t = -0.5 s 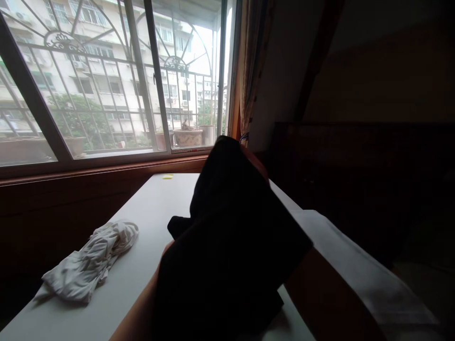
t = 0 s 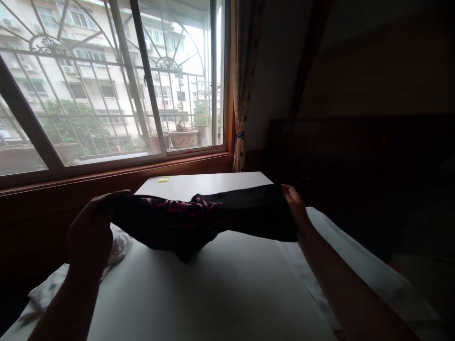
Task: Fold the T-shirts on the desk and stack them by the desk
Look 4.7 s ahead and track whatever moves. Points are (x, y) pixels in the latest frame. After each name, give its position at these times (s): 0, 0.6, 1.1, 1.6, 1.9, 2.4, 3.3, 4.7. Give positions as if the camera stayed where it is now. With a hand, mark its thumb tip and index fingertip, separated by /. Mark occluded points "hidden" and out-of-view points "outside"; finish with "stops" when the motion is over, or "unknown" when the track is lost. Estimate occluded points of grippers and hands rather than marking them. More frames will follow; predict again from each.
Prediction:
black T-shirt with pink lettering: (199, 218) (219, 270) (222, 267) (221, 255) (220, 259) (216, 270) (218, 275) (219, 266)
left hand: (120, 205)/(125, 196) (185, 268)/(190, 269) (195, 246)/(198, 246) (187, 242)/(192, 238) (195, 252)/(197, 235) (171, 243)/(164, 244) (192, 261)/(191, 262) (179, 231)/(178, 232)
right hand: (281, 189)/(278, 188) (255, 227)/(251, 221) (236, 242)/(233, 246) (271, 216)/(270, 217) (261, 219)/(261, 224) (243, 261)/(252, 265) (236, 252)/(236, 257) (240, 242)/(239, 229)

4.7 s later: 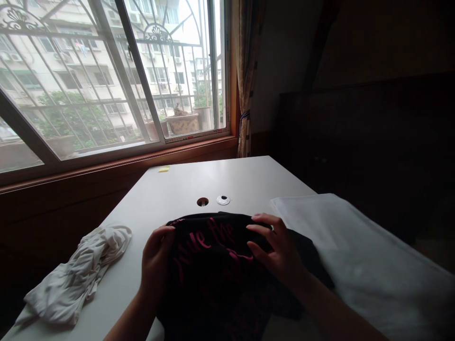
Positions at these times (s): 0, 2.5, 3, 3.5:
black T-shirt with pink lettering: (224, 273) (123, 268) hidden hidden
left hand: (173, 233)/(173, 232) (112, 242)/(118, 231) (197, 257)/(208, 259) (200, 261)/(209, 261)
right hand: (249, 243)/(247, 228) (294, 216)/(287, 208) unknown

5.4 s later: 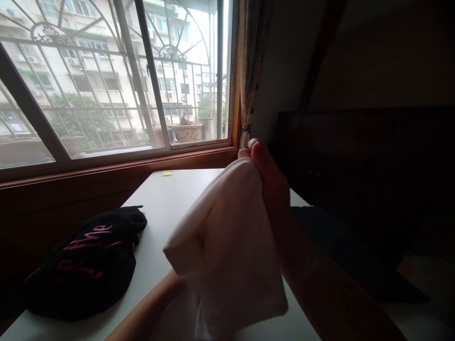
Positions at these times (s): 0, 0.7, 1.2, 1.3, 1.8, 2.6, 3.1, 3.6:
white T-shirt: (227, 246) (254, 238) (223, 246) (231, 266) (223, 252) (228, 247) (217, 265) (227, 277)

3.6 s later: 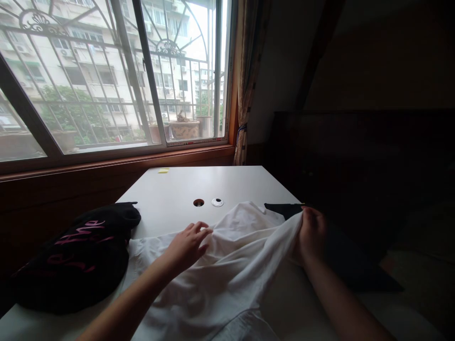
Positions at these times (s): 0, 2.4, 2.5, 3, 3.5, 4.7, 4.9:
white T-shirt: (217, 270) hidden (99, 244) (97, 240) (107, 238) stops
plain dark T-shirt: (348, 256) (348, 256) (348, 256) (348, 256) (328, 249) (312, 240) (301, 253)
right hand: (306, 211)/(303, 209) (247, 254)/(238, 257) (247, 255)/(238, 259) (253, 247)/(244, 249) (299, 230)/(305, 226) (243, 270)/(240, 267) (243, 255)/(240, 260)

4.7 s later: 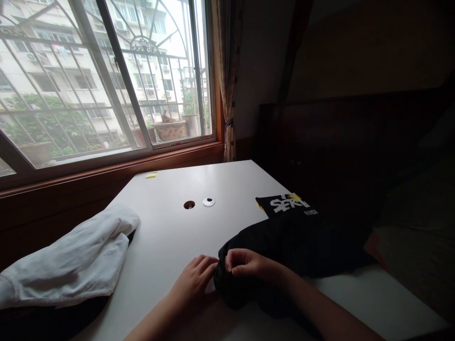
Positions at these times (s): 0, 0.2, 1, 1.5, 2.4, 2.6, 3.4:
plain dark T-shirt: (277, 260) (264, 276) (193, 247) (204, 229) (203, 242) (203, 244) (199, 247)
left hand: (219, 290)/(223, 270) (207, 267)/(211, 269) (206, 276)/(214, 258) (144, 238)/(145, 231) (186, 251)/(193, 241) (186, 255)/(193, 248) (175, 256)/(180, 254)
right hand: (233, 274)/(231, 271) (233, 257)/(231, 263) (236, 265)/(233, 257) (271, 219)/(267, 218) (257, 229)/(252, 228) (243, 248)/(239, 240) (228, 272)/(221, 249)

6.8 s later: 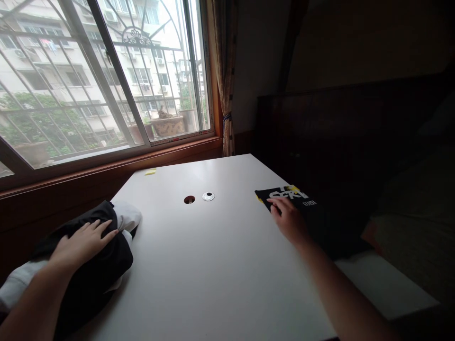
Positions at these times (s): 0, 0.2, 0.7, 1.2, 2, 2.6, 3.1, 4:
black T-shirt with white and yellow print: (313, 223) (313, 223) (303, 223) (292, 231) (200, 222) (190, 234) (219, 251) (218, 256)
left hand: (114, 228)/(110, 220) (122, 228)/(117, 220) (183, 236)/(187, 235) (198, 246)/(204, 242) (200, 250)/(198, 240) (154, 218)/(153, 220) (181, 234)/(188, 231) (184, 252)/(196, 244)
right hand: (274, 207)/(268, 202) (291, 211)/(292, 205) (296, 211)/(296, 215) (274, 203)/(275, 206) (214, 155)/(215, 160) (264, 163)/(264, 165) (230, 240)/(230, 238) (231, 237)/(226, 229)

